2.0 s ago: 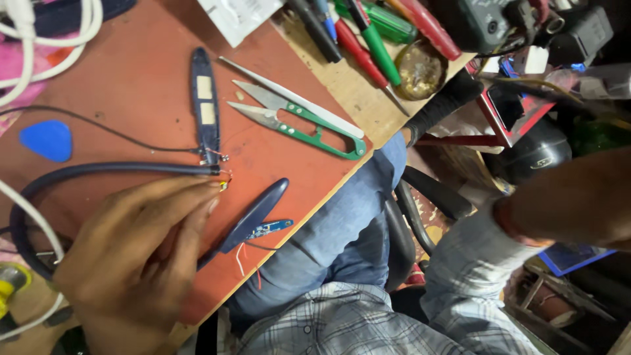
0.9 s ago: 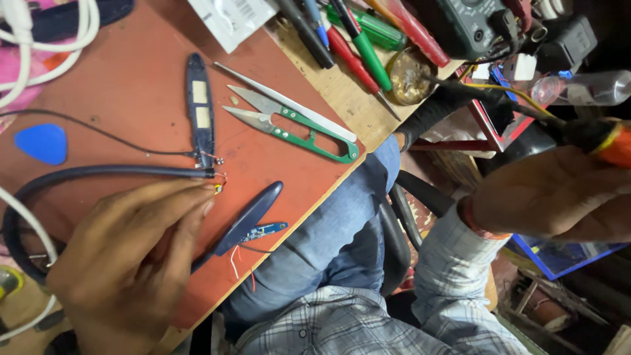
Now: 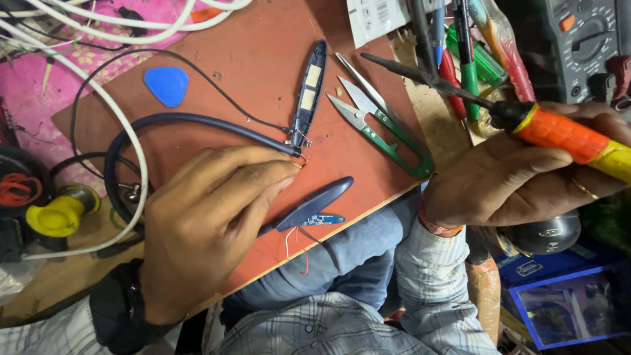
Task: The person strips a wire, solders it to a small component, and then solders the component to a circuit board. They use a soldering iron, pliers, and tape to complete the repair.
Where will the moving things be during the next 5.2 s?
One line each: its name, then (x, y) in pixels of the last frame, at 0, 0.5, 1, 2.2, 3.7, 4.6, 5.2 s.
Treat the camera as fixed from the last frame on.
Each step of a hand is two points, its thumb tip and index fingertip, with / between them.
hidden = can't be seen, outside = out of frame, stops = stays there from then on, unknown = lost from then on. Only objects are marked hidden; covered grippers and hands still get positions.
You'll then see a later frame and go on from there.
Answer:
orange-handled soldering iron: (518, 116) (512, 108) (514, 106) (531, 164) (492, 174) stops
right hand: (557, 152)/(605, 140) (553, 153)/(595, 128) (569, 159)/(594, 139) (568, 207)/(585, 180) (547, 203)/(596, 181) (547, 199)/(590, 173) (550, 200)/(583, 166)

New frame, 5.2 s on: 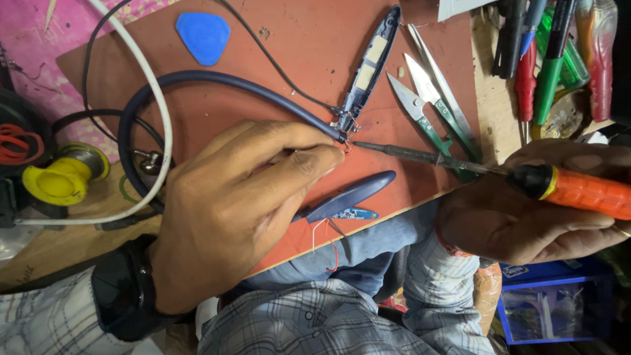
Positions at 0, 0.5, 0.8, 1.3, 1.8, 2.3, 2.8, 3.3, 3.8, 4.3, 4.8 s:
orange-handled soldering iron: (530, 179) (545, 182) (554, 176) (588, 187) hidden hidden hidden hidden hidden hidden hidden
small silver and yellow battery: hidden hidden hidden hidden hidden (303, 148) (302, 144) (303, 143) (304, 144) (322, 155) (303, 155)
left hand: (316, 170)/(332, 150) (317, 170)/(331, 149) (313, 169)/(332, 148) (309, 173)/(331, 157) (313, 170)/(324, 157) (313, 171)/(322, 156) (311, 167)/(314, 150) (310, 164)/(315, 148) (310, 166)/(317, 146) (291, 207)/(312, 186) (299, 265)/(327, 219)
right hand: (590, 219)/outside (595, 212)/outside (607, 216)/outside (627, 238)/outside outside outside (414, 163)/(422, 152) (357, 151)/(353, 139) (407, 144)/(422, 138) (451, 217)/(471, 218) (351, 231)/(370, 231)

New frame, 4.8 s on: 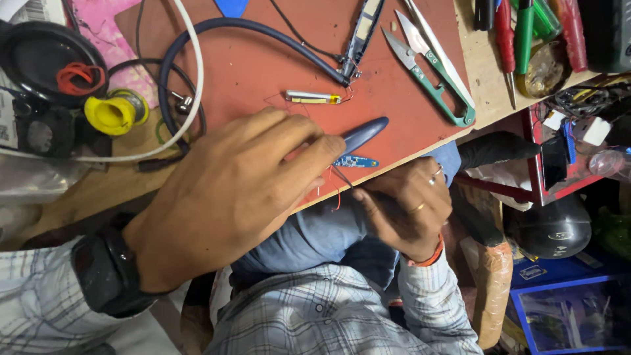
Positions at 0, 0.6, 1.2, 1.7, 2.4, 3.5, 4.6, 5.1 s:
left hand: (313, 188)/(336, 144) (305, 214)/(316, 197) (333, 191)/(327, 173) (323, 176)/(324, 166) (324, 172)/(325, 166) (337, 183)/(337, 165) (330, 185)/(330, 173) (330, 188)/(330, 174)
right hand: (359, 187)/(376, 181) (336, 196)/(344, 192) (353, 182)/(371, 177) (351, 195)/(359, 190) (353, 162)/(369, 164) (341, 184)/(363, 182) (380, 143)/(376, 127) (418, 118)/(414, 112)

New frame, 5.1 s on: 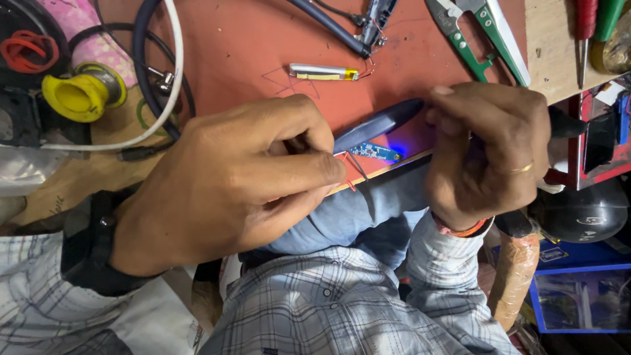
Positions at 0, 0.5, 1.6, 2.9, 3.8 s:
left hand: (340, 186)/(340, 171) (340, 190)/(336, 178) (304, 199)/(313, 186) (306, 187)/(319, 171) outside
right hand: (452, 99)/(450, 93) (457, 99)/(461, 95) (466, 101)/(470, 95) (411, 177)/(435, 176) (470, 163)/(509, 170)

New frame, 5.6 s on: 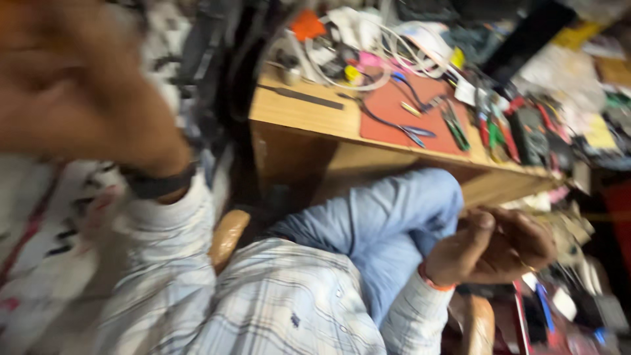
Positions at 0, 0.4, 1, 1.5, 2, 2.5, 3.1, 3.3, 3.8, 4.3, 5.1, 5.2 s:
roll of masking tape: hidden hidden (460, 84) (439, 72) (418, 63) (418, 42) (423, 43) (423, 43) (422, 34) (419, 39) (419, 42) (417, 45)
right hand: (493, 212)/(523, 223) (500, 217)/(531, 227) (477, 108)/(501, 93) (445, 92)/(462, 81) (424, 102)/(441, 92) (420, 97)/(446, 77) (432, 94)/(457, 78) (434, 99)/(463, 85) (436, 91)/(474, 75) (435, 94)/(469, 87) (440, 85)/(458, 76) (441, 87)/(450, 78)

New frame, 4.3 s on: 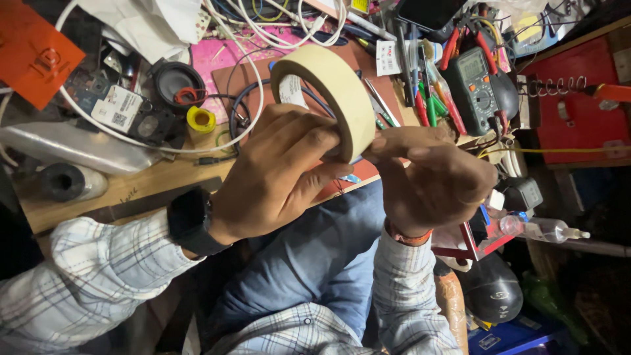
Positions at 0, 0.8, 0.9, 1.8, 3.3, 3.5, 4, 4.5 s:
roll of masking tape: (323, 104) (321, 97) (317, 96) (299, 95) (169, 39) stops
small piece of masking tape: hidden hidden hidden hidden (356, 140) (347, 141) (341, 140) (336, 140)
left hand: (351, 176)/(342, 141) (345, 168)/(337, 136) (340, 158)/(334, 129) (321, 142)/(318, 122) (324, 134)/(326, 124) stops
right hand: (372, 150)/(430, 148) (374, 132)/(411, 143) (375, 126)/(393, 133) (335, 131)/(343, 133) (361, 137)/(370, 127) (354, 138)/(359, 128) (347, 141)/(356, 131) (341, 143)/(352, 136)

